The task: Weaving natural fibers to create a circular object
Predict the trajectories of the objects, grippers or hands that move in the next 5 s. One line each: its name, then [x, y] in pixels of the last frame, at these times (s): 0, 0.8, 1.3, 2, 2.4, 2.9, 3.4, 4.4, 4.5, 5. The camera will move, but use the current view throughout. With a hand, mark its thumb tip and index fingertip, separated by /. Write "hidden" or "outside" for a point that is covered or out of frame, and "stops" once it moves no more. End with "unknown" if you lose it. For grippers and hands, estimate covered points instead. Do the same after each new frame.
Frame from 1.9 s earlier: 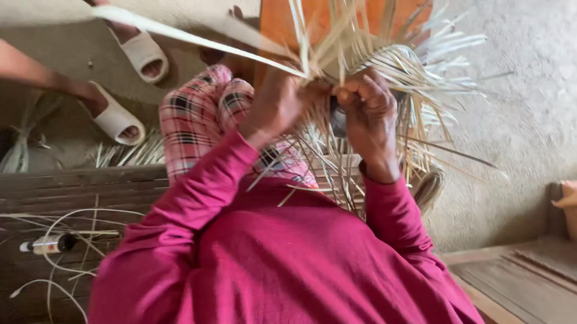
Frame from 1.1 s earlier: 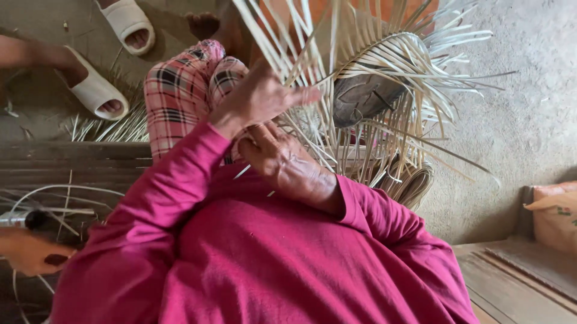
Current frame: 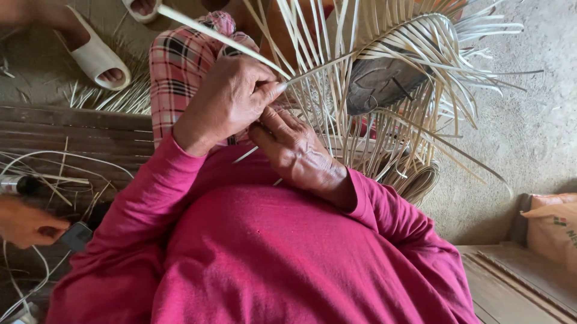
left hand: [281, 85]/[248, 97] [286, 89]/[274, 91] [290, 89]/[281, 93] [287, 86]/[279, 87] [286, 86]/[279, 89] [288, 86]/[281, 85] [285, 83]/[279, 88] [290, 82]/[281, 91] stops
right hand: [260, 130]/[251, 129] [346, 86]/[340, 91] [338, 67]/[335, 77] [332, 93]/[336, 97] [346, 82]/[343, 90] [353, 84]/[346, 98] [343, 86]/[342, 97] [309, 100]/[314, 100] [300, 103]/[305, 100] [305, 90]/[309, 86]

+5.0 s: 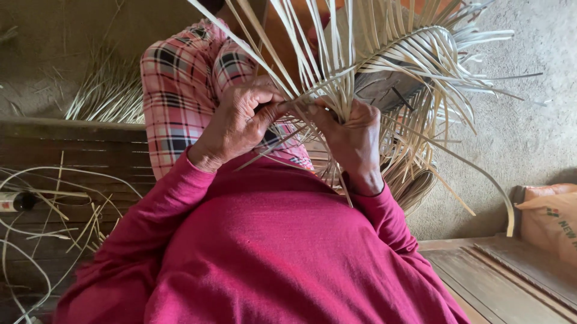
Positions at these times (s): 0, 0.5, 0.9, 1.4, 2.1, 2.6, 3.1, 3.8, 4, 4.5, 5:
partly woven palm-fiber piece with loose strands: [359, 65] [356, 63] [358, 63] [357, 66] [359, 66] [361, 69] [361, 65] [367, 64] [369, 72] [387, 62] [412, 57]
left hand: [291, 103]/[287, 107] [290, 100]/[290, 105] [290, 99]/[290, 107] [287, 99]/[284, 102] [285, 108]/[282, 104] [281, 95]/[283, 91] [294, 99]/[287, 100] [278, 106]/[279, 108] [279, 112]/[281, 113] [302, 99]/[304, 101] [291, 87]/[289, 102]
right hand: [307, 104]/[311, 100] [319, 99]/[321, 103] [319, 108]/[320, 121] [317, 108]/[318, 124] [301, 119]/[302, 119] [285, 124]/[293, 134] [296, 127]/[307, 138] [296, 104]/[288, 95] [287, 99]/[285, 96] [313, 125]/[301, 110] [332, 122]/[319, 115]

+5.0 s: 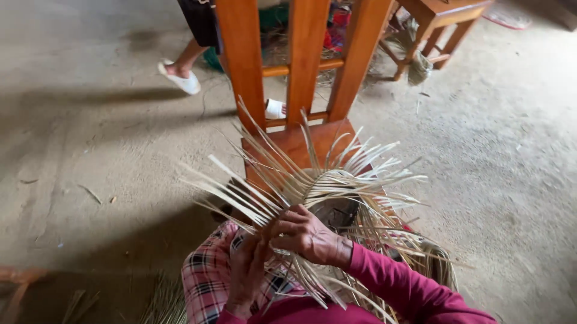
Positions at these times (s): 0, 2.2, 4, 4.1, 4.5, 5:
partly woven palm-fiber piece with loose strands: [311, 193] [315, 187] [302, 192] [299, 192] [306, 182] [299, 190]
left hand: [264, 239]/[269, 249] [252, 251]/[261, 238] [268, 225]/[277, 218] [278, 226]/[282, 220] [278, 231]/[280, 228] [281, 221]/[275, 235]
right hand: [274, 245]/[272, 245] [284, 232]/[279, 232] [277, 225]/[277, 223] [277, 224]/[275, 223] [270, 214]/[272, 214] [281, 225]/[283, 224]

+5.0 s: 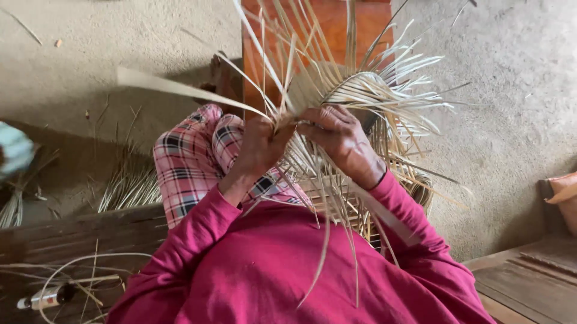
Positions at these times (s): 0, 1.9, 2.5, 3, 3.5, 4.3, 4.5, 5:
partly woven palm-fiber piece with loose strands: [332, 92] [336, 85] [326, 90] [319, 88] [332, 91] [327, 92] [330, 93] [339, 86]
left hand: [295, 124]/[283, 140] [298, 114]/[305, 110] [299, 114]/[302, 119] [306, 112]/[292, 114] [308, 111]/[303, 116] [312, 104]/[307, 104] [295, 121]/[286, 104] [315, 107]/[318, 103]
right hand: [303, 134]/[302, 131] [306, 104]/[312, 108] [305, 82]/[313, 91] [304, 94]/[307, 94] [340, 108]/[326, 107] [371, 48]/[378, 31] [316, 145]/[299, 155] [324, 105]/[317, 101]

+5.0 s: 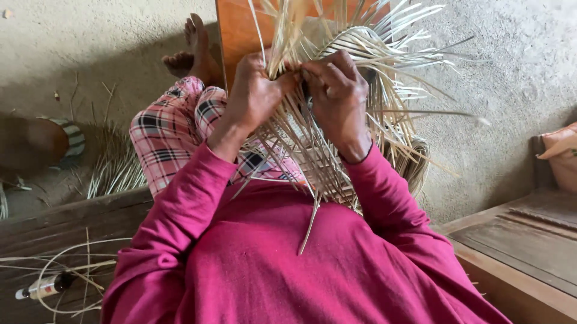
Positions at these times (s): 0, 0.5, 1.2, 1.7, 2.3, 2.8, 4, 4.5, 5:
partly woven palm-fiber piece with loose strands: [329, 47] [328, 53] [310, 69] [310, 65] [303, 67] [309, 64] [320, 55] [322, 56] [316, 52]
left hand: [303, 73]/[307, 68] [239, 56]/[285, 49] [247, 120]/[233, 119] [248, 118]/[250, 121] [242, 124]/[240, 134] [256, 120]/[258, 112] [255, 117]/[253, 98] [260, 107]/[260, 107] [266, 102]/[274, 85]
right hand: [313, 70]/[304, 66] [318, 109]/[303, 115] [230, 158]/[227, 159] [307, 89]/[294, 70] [230, 105]/[233, 104] [233, 93]/[249, 103] [249, 86]/[243, 82] [250, 91]/[255, 94] [254, 89]/[263, 94]

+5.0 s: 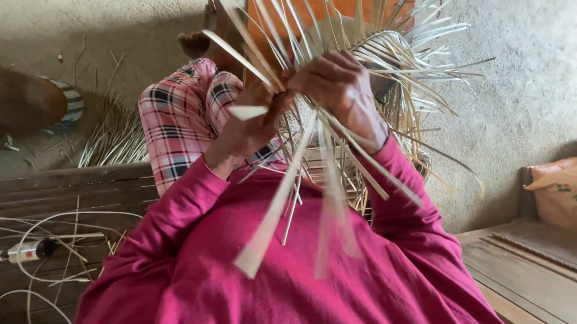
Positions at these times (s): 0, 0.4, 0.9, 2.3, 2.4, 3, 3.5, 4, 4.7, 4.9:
partly woven palm-fiber piece with loose strands: [350, 50] [346, 53] [351, 53] [355, 47] [348, 56] [335, 45] [329, 38] [346, 40] [340, 45] [336, 47]
left hand: [292, 94]/[302, 77] [292, 84]/[291, 98] [297, 85]/[301, 94] [312, 85]/[305, 88] [306, 87]/[311, 85] [311, 74]/[305, 78] [314, 66]/[304, 78] [312, 67]/[318, 62] [319, 66]/[321, 64] [322, 71]/[316, 70]
right hand: [282, 78]/[291, 85] [305, 82]/[304, 87] [297, 90]/[303, 92] [335, 94]/[324, 74] [346, 50]/[337, 54] [315, 75]/[312, 77] [310, 74]/[311, 70] [314, 55]/[334, 35] [315, 45]/[322, 47] [317, 60]/[330, 51]

